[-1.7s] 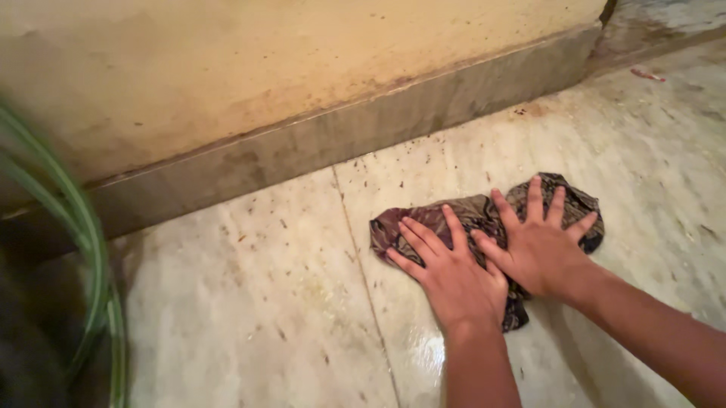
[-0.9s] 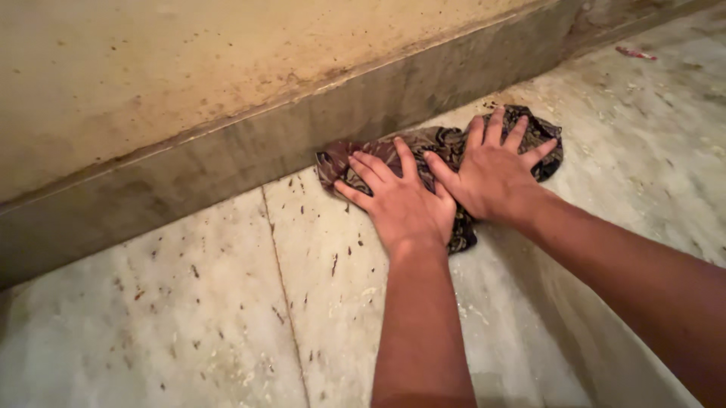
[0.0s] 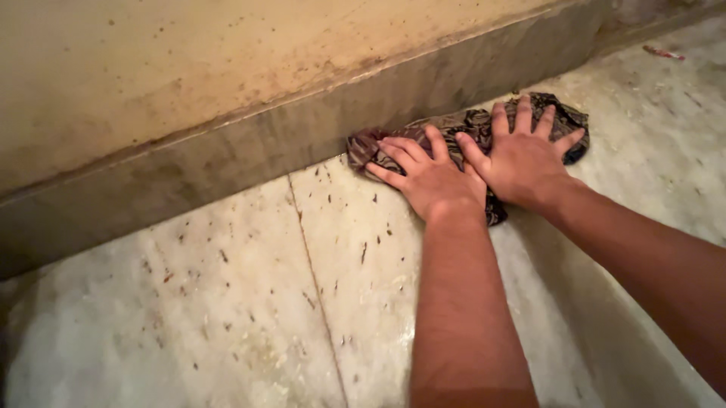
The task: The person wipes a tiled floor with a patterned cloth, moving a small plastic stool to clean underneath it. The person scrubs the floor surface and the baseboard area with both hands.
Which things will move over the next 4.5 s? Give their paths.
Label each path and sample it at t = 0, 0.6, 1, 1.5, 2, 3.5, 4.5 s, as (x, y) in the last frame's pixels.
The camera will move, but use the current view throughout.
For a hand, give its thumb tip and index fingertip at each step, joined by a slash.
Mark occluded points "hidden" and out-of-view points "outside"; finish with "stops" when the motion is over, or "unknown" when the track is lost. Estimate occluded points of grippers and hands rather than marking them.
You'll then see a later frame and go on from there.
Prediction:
dark patterned cloth: (468, 142) (416, 241) (364, 379) outside outside (545, 133) (563, 167)
left hand: (467, 161)/(425, 126) (419, 273)/(375, 219) outside/(316, 390) outside outside (551, 181)/(517, 111) (553, 197)/(535, 137)
right hand: (461, 144)/(504, 104) (411, 248)/(444, 194) (364, 403)/(379, 309) outside outside (525, 136)/(582, 93) (549, 176)/(598, 131)

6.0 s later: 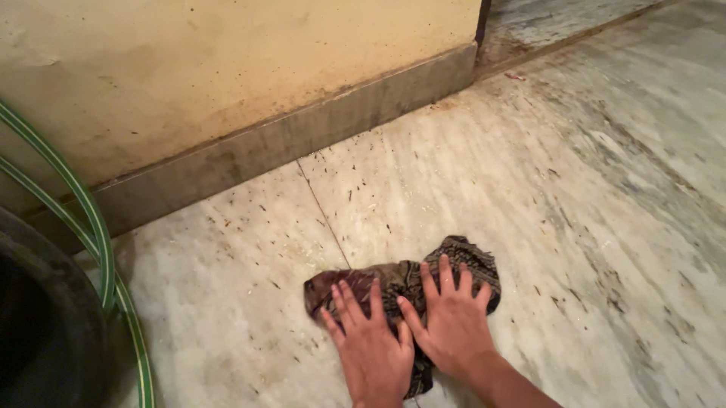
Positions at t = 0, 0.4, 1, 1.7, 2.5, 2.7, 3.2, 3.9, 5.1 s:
dark patterned cloth: (403, 295) (397, 299) (356, 233) (321, 173) (329, 186) (366, 184) (569, 156) (607, 215) (479, 114)
left hand: (401, 316)/(369, 277) (394, 312)/(351, 286) (352, 238)/(309, 217) (316, 176)/(283, 168) (332, 187)/(297, 178) (370, 185)/(331, 175) (575, 150)/(532, 130) (604, 214)/(585, 174) (476, 112)/(454, 98)
right hand: (402, 301)/(426, 258) (405, 312)/(418, 259) (364, 240)/(376, 202) (323, 175)/(340, 146) (336, 189)/(344, 160) (374, 189)/(380, 159) (574, 160)/(590, 130) (599, 226)/(642, 206) (477, 116)/(490, 93)

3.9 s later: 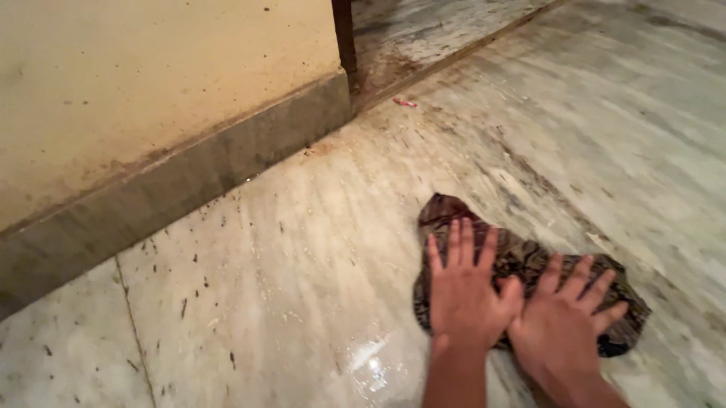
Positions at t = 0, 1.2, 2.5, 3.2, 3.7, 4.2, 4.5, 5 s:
dark patterned cloth: (522, 275) (367, 148) (552, 242) (591, 247) (591, 237) (580, 211) (543, 221) (450, 263)
left hand: (517, 280)/(490, 225) (360, 148)/(334, 131) (564, 251)/(514, 214) (598, 254)/(560, 210) (600, 249)/(566, 199) (587, 213)/(560, 172) (548, 223)/(521, 187) (444, 282)/(410, 237)
right hand: (516, 286)/(562, 255) (364, 152)/(380, 121) (557, 253)/(575, 205) (588, 265)/(609, 217) (586, 254)/(606, 210) (575, 223)/(602, 189) (544, 229)/(568, 196) (448, 269)/(477, 226)

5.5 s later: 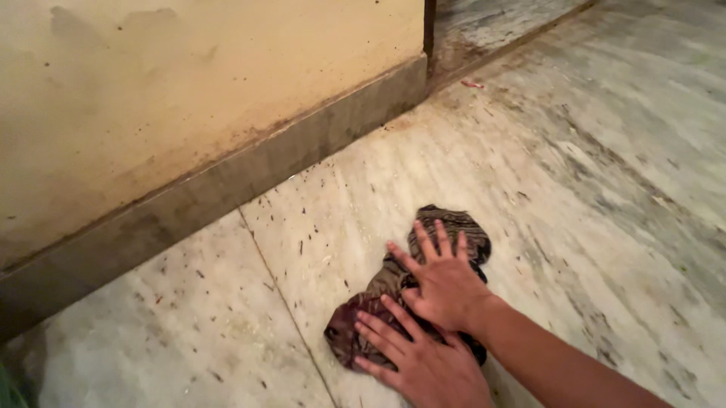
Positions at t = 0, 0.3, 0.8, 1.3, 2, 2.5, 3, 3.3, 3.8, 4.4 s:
dark patterned cloth: (406, 286) (408, 319) (572, 333) outside (513, 253) (399, 226) (378, 173) (376, 157) (370, 158) (396, 204)
left hand: (436, 312)/(379, 291) (497, 325)/(433, 300) (686, 352)/(609, 289) outside/(695, 274) (503, 283)/(475, 222) (389, 245)/(361, 199) (373, 189)/(339, 154) (371, 173)/(336, 143) (370, 174)/(336, 146) (399, 227)/(357, 189)
right hand: (405, 292)/(391, 242) (393, 332)/(373, 277) (580, 344)/(545, 280) outside (532, 260)/(572, 225) (427, 240)/(440, 196) (403, 179)/(407, 144) (392, 163)/(399, 130) (382, 168)/(391, 132) (411, 225)/(415, 175)

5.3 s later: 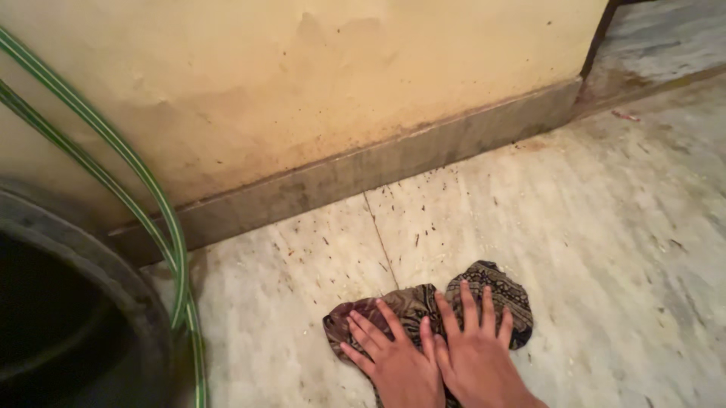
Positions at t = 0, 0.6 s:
dark patterned cloth: (427, 320) (382, 237)
left hand: (423, 319)/(373, 301) (377, 229)/(337, 223)
right hand: (435, 341)/(438, 292) (389, 242)/(387, 210)

